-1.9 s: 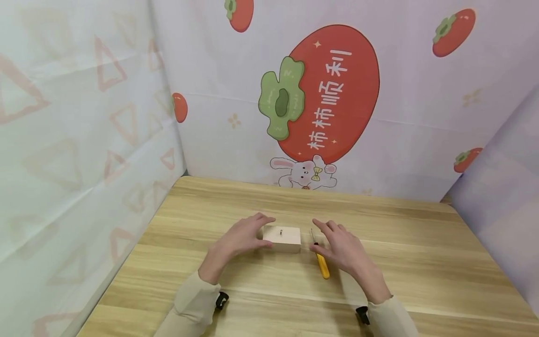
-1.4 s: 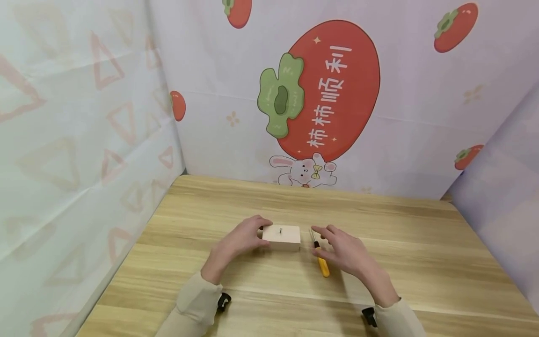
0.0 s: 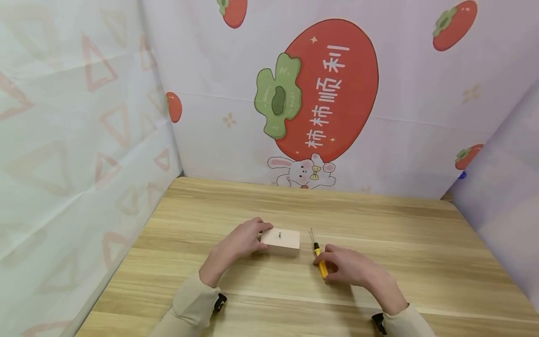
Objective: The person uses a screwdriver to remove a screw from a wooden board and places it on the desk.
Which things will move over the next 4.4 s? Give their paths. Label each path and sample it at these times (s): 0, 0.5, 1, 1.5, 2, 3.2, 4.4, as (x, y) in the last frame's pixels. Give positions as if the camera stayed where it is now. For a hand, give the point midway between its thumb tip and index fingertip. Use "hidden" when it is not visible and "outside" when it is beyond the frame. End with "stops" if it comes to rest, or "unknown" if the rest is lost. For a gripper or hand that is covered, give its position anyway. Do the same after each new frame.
yellow-handled screwdriver: (319, 255) (318, 253) (318, 246) (314, 228) (295, 217) (280, 215) (281, 214)
right hand: (321, 275) (321, 274) (316, 251) (312, 228) (295, 212) (275, 207) (277, 203)

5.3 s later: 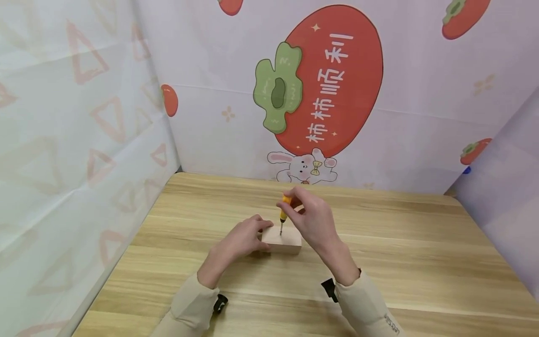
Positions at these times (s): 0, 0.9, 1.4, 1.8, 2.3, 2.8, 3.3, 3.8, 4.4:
right hand: (281, 204) (278, 209) (271, 209) (279, 206) (277, 205) (274, 207) (274, 210) (273, 210) (278, 208)

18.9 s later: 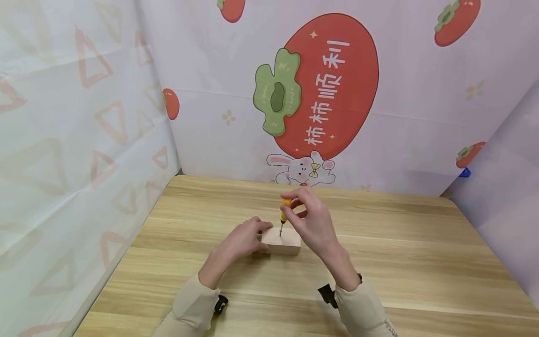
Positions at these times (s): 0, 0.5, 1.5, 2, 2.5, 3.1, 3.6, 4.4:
yellow-handled screwdriver: (285, 215) (286, 216) (285, 216) (288, 216) (293, 218) (316, 218) (329, 229) (328, 251)
left hand: (272, 239) (271, 240) (272, 240) (271, 239) (272, 239) (271, 240) (279, 235) (283, 236)
right hand: (281, 204) (283, 206) (283, 207) (287, 207) (297, 211) (319, 215) (329, 231) (327, 262)

